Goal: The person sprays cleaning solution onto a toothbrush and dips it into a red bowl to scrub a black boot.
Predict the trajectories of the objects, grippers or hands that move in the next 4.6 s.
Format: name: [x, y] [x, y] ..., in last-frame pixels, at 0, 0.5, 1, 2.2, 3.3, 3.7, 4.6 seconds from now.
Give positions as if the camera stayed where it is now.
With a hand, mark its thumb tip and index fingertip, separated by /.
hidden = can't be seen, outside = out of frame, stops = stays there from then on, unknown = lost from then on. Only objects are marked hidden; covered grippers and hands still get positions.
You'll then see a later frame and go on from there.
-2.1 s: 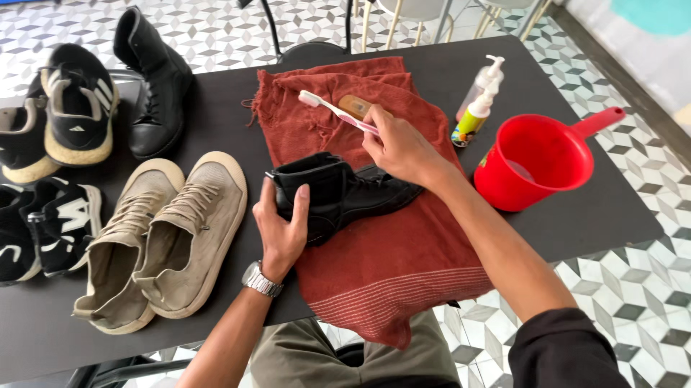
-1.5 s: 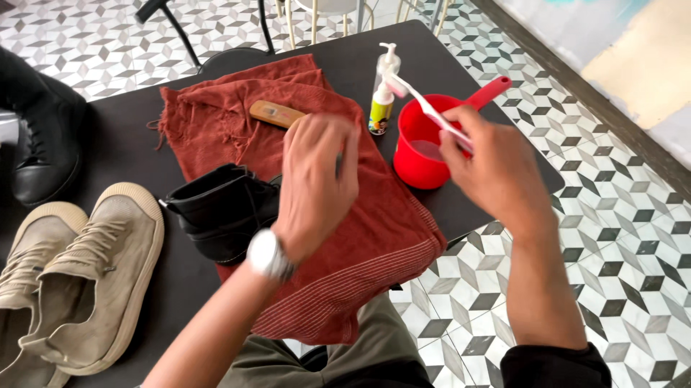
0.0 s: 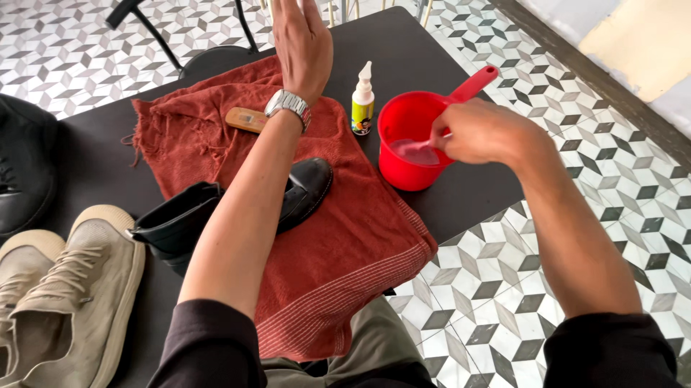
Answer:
pink and white toothbrush: [425, 144] [450, 140] [400, 196] [396, 196] [386, 195] [378, 194] [351, 207]
clear pump bottle with pink liquid: [353, 80] [351, 154] [343, 193] [332, 181] [347, 70] [352, 66] [346, 75]
left hand: [304, 1]/outside [367, 144]/[366, 98] [356, 196]/[361, 159] [359, 183]/[346, 135] [350, 76]/[345, 56] [347, 77]/[351, 53] [195, 234]/[104, 198]
right hand: [449, 144]/[445, 167] [465, 155]/[464, 177] [417, 209]/[399, 216] [414, 208]/[397, 218] [401, 210]/[388, 217] [391, 205]/[385, 218] [359, 220]/[350, 226]

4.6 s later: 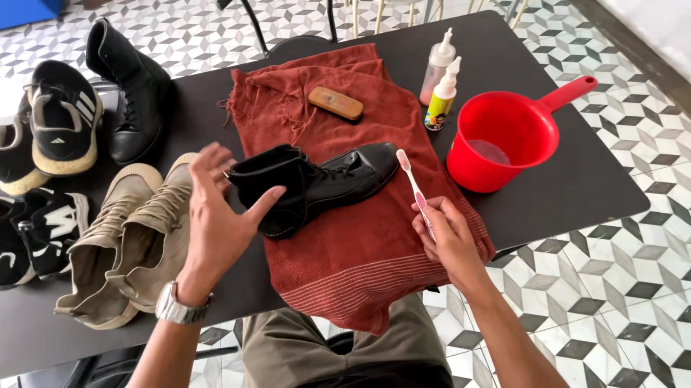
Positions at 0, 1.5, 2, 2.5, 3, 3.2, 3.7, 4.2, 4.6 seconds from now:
pink and white toothbrush: [418, 195] [376, 186] [376, 185] [382, 195] [397, 176] [375, 191] [368, 201] [399, 185] [362, 204]
black leather lace-up boot: [308, 189] [301, 185] [303, 181] [294, 176] stops
left hand: [281, 187]/[219, 140] [268, 127]/[275, 138] [276, 152]/[229, 141] [268, 139]/[267, 161] [264, 144]/[270, 172] [265, 145]/[271, 172] [263, 149]/[273, 173] [258, 149]/[271, 171] [256, 149]/[269, 171]
right hand: [423, 209]/[413, 213] [383, 198]/[368, 203] [382, 194]/[368, 198] [385, 211]/[382, 202] [393, 197]/[391, 181] [372, 214]/[368, 197] [380, 212]/[377, 201] [399, 203]/[400, 187] [373, 215]/[371, 198]

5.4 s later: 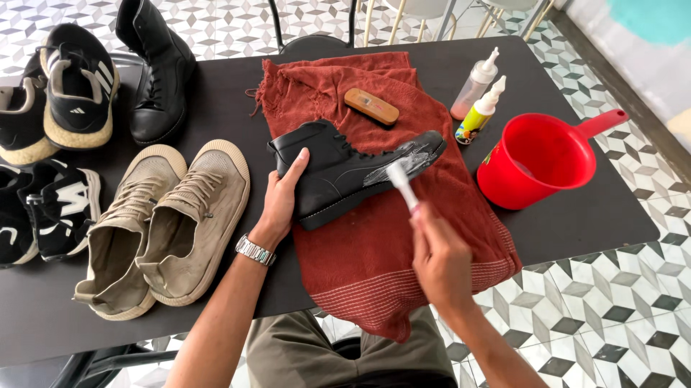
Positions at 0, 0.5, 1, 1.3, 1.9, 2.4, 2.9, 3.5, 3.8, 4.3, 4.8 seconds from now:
pink and white toothbrush: [412, 203] [419, 203] [394, 204] [392, 197] [391, 193] [376, 199] [347, 217] [376, 218] [378, 224] [383, 216] [366, 219]
left hand: [308, 149]/[310, 175] [307, 147]/[309, 176] [306, 151]/[304, 175] [305, 150]/[303, 176] [301, 153]/[296, 167] [300, 153]/[295, 168] [297, 156]/[305, 162] [295, 154]/[304, 160] [295, 153]/[303, 162] [294, 153]/[297, 164] [294, 152]/[297, 163]
right hand: [417, 218]/[419, 202] [417, 223]/[418, 206] [386, 230]/[382, 215] [382, 228]/[377, 216] [388, 217]/[387, 202] [370, 229]/[367, 210] [349, 242]/[345, 223] [373, 245]/[373, 225] [386, 245]/[389, 223] [386, 239]/[388, 219] [367, 245]/[366, 221]

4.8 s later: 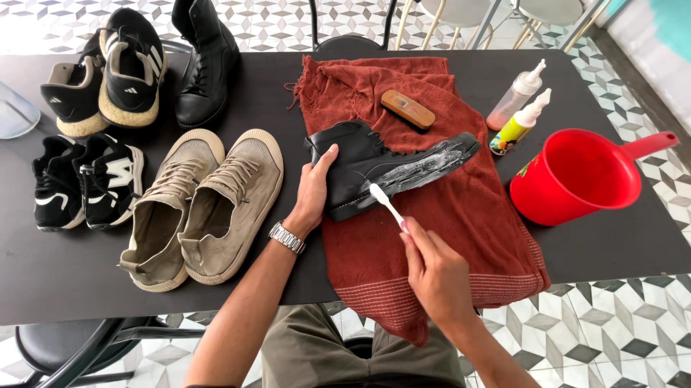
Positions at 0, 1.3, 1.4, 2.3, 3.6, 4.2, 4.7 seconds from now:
pink and white toothbrush: [399, 219] [416, 219] [397, 232] [383, 213] [411, 198] [407, 198] [419, 195]
left hand: [334, 147]/[333, 159] [334, 148]/[331, 159] [334, 147]/[332, 159] [342, 144]/[333, 164] [349, 141]/[349, 172] stops
right hand: [398, 245]/[400, 221] [420, 240]/[424, 219] [405, 252]/[406, 229] [382, 241]/[376, 224] [415, 215]/[417, 201] [411, 213]/[414, 200] [416, 216]/[417, 205]

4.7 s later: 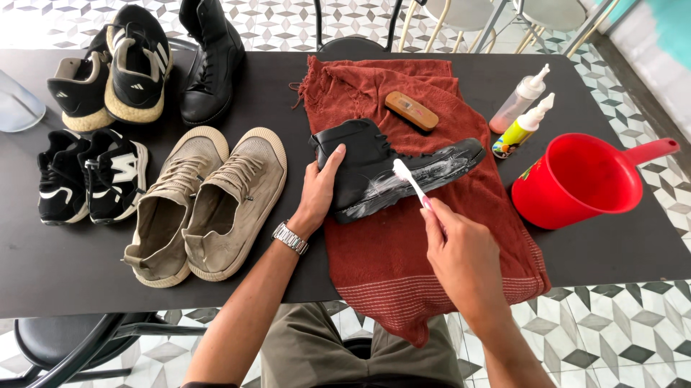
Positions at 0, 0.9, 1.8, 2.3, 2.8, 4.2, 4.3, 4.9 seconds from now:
pink and white toothbrush: [422, 196] [400, 199] [372, 227] [382, 225] [390, 227] [387, 201] [369, 220] [384, 211]
left hand: [358, 139]/[355, 171] [343, 145]/[347, 172] [334, 152]/[335, 169] [333, 152]/[345, 159] [333, 150]/[341, 165] [333, 151]/[345, 163] [334, 152]/[344, 159] [342, 146]/[344, 168]
right hand: [419, 216]/[419, 206] [410, 215]/[413, 202] [386, 239]/[387, 219] [392, 239]/[393, 220] [399, 244]/[400, 226] [386, 227]/[386, 213] [385, 229]/[384, 218] [395, 222]/[392, 212]

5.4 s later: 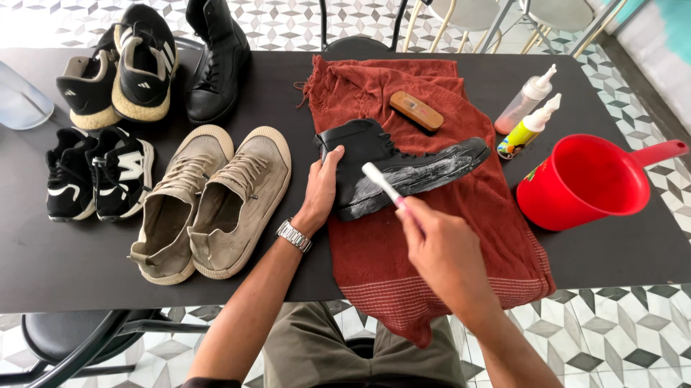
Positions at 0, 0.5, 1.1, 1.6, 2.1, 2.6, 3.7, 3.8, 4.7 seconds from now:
pink and white toothbrush: [395, 196] [387, 202] [387, 223] [418, 222] [442, 203] [408, 206] [397, 208] [406, 193] [375, 222]
left hand: [347, 144]/[349, 163] [350, 142]/[341, 158] [340, 151]/[351, 153] [341, 149]/[346, 155] [348, 148]/[350, 171] [354, 139]/[357, 173] [348, 145]/[354, 178] [346, 139]/[360, 166] [334, 140]/[354, 163]
right hand: [403, 212]/[403, 202] [396, 218]/[395, 210] [397, 239]/[399, 221] [423, 241]/[427, 222] [435, 225]/[436, 212] [407, 228]/[403, 218] [403, 226]/[397, 218] [412, 213]/[409, 203] [390, 233]/[386, 222]

